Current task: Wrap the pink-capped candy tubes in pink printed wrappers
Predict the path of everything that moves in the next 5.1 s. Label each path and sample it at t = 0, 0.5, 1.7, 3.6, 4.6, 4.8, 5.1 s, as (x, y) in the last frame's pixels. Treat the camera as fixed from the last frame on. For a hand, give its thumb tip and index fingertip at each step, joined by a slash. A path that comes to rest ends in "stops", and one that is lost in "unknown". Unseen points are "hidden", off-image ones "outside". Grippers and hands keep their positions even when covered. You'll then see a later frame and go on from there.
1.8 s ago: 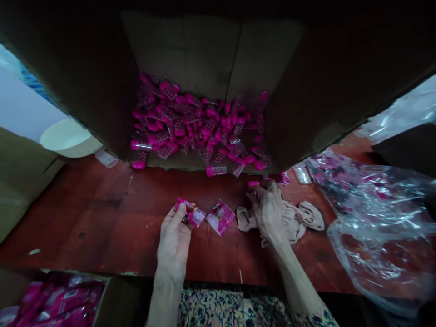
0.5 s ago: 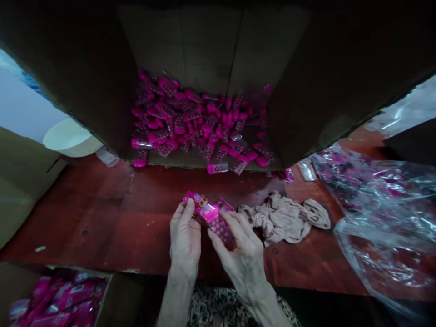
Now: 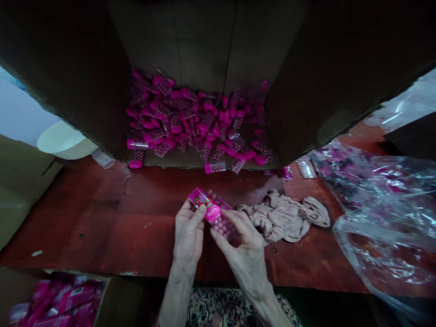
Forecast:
pink printed wrapper: (221, 202) (221, 202) (221, 202) (221, 202) (224, 222) stops
left hand: (208, 203)/(204, 191) (216, 211)/(217, 208) (214, 214)/(217, 212) unknown
right hand: (219, 227)/(218, 212) (222, 226)/(222, 211) (221, 228)/(218, 221) (270, 223)/(265, 211) (218, 218)/(221, 217) (220, 216)/(219, 216) (225, 216)/(219, 213)

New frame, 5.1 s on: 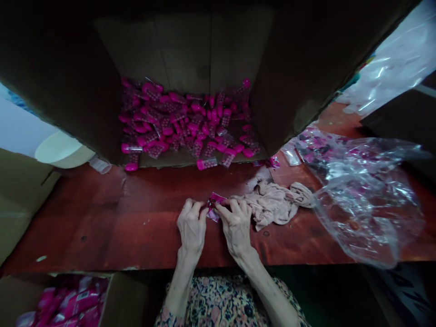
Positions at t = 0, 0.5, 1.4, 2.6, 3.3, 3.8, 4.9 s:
pink-capped candy tube: (229, 157) (229, 157) (229, 157) (229, 157) (229, 157) (229, 157) (228, 166)
pink printed wrapper: (215, 207) (212, 207) (210, 206) (219, 205) (213, 205) (204, 206) (172, 192)
left hand: (204, 208)/(207, 205) (204, 207)/(205, 207) (209, 205)/(206, 203) (210, 205)/(210, 201) (210, 202)/(206, 201) (202, 201)/(198, 201) (173, 188)/(170, 187)
right hand: (218, 207)/(212, 205) (217, 206)/(210, 206) (228, 200)/(223, 199) (226, 202)/(222, 201) (214, 212)/(212, 218) (211, 212)/(209, 208) (221, 164)/(226, 159)

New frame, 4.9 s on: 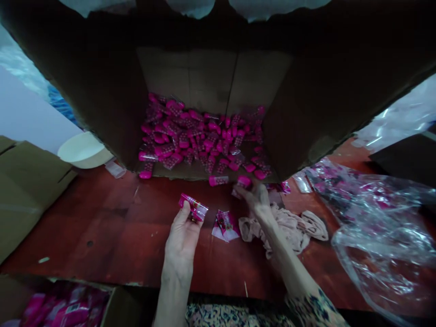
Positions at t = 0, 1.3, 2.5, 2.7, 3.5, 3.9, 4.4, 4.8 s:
pink-capped candy tube: (242, 186) hidden (236, 240) (229, 227) stops
pink printed wrapper: (193, 208) (220, 209) (228, 213) (215, 205) (221, 211) (222, 214) (219, 215) (221, 217)
left hand: (187, 202)/(186, 201) (231, 220)/(223, 204) (237, 226)/(233, 218) (226, 214)/(224, 210) (232, 223)/(234, 225) (224, 220)/(230, 228) (223, 220)/(228, 229) (229, 225)/(231, 231)

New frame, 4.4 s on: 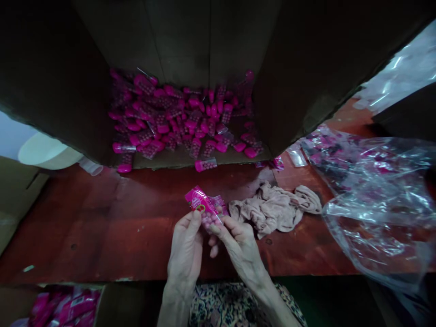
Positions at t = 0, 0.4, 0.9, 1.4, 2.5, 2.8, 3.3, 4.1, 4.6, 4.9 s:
pink-capped candy tube: (211, 218) (214, 217) (209, 217) (206, 219) (205, 224) (198, 229) hidden hidden hidden hidden
pink printed wrapper: (202, 204) (205, 206) (202, 210) (200, 215) (200, 219) (194, 226) hidden hidden hidden hidden
left hand: (205, 210)/(212, 218) (212, 214)/(216, 220) (206, 216)/(209, 214) (205, 222)/(210, 219) (202, 221)/(209, 220) (192, 227)/(201, 223) outside/(68, 326) (221, 204)/(221, 203) (209, 218)/(208, 215) (211, 217)/(209, 212)
right hand: (211, 222)/(209, 232) (212, 222)/(208, 231) (213, 224)/(210, 235) (211, 230)/(203, 241) (207, 232)/(201, 232) (205, 242)/(199, 240) (264, 220)/(258, 216) (266, 216)/(264, 209) (218, 208)/(218, 211) (220, 214)/(215, 213)

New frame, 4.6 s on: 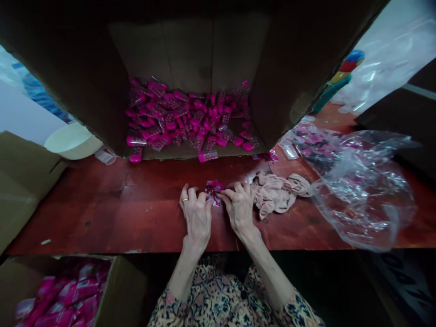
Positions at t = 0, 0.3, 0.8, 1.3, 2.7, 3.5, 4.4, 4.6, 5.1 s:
pink-capped candy tube: (208, 155) (208, 155) (208, 155) (208, 155) (203, 202) (212, 204) (218, 201) stops
pink printed wrapper: (213, 193) (214, 189) (210, 200) (197, 200) (184, 190) (197, 183) (203, 185) stops
left hand: (211, 199)/(210, 197) (213, 194)/(212, 192) (210, 193)/(208, 192) (197, 192)/(195, 192) (172, 181)/(179, 184) (201, 188)/(199, 184) (210, 188)/(221, 189) stops
right hand: (220, 192)/(219, 195) (221, 193)/(217, 194) (215, 203)/(212, 205) (208, 204)/(206, 204) (203, 208)/(208, 201) (211, 208)/(216, 203) (217, 205)/(223, 198) stops

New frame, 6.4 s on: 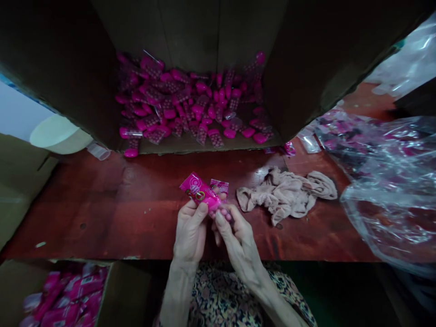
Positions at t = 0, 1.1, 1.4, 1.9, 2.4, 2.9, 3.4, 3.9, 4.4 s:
pink-capped candy tube: (218, 206) (225, 205) (221, 210) (217, 218) (225, 205) (223, 211) (216, 213) (211, 212) (206, 216)
pink printed wrapper: (199, 191) (206, 194) (203, 204) (201, 212) (208, 194) (204, 194) (197, 196) (196, 194) (190, 195)
left hand: (211, 200)/(216, 193) (190, 194)/(191, 184) (202, 212)/(205, 197) (206, 219)/(214, 210) (201, 203)/(196, 191) (214, 208)/(210, 201) (207, 208)/(210, 207) (203, 209)/(206, 206) (196, 206)/(203, 202)
right hand: (218, 214)/(215, 222) (229, 209)/(223, 194) (226, 211)/(218, 202) (223, 211)/(214, 207) (229, 208)/(224, 194) (221, 220)/(221, 198) (215, 221)/(218, 195) (217, 220)/(218, 196) (206, 224)/(207, 212)

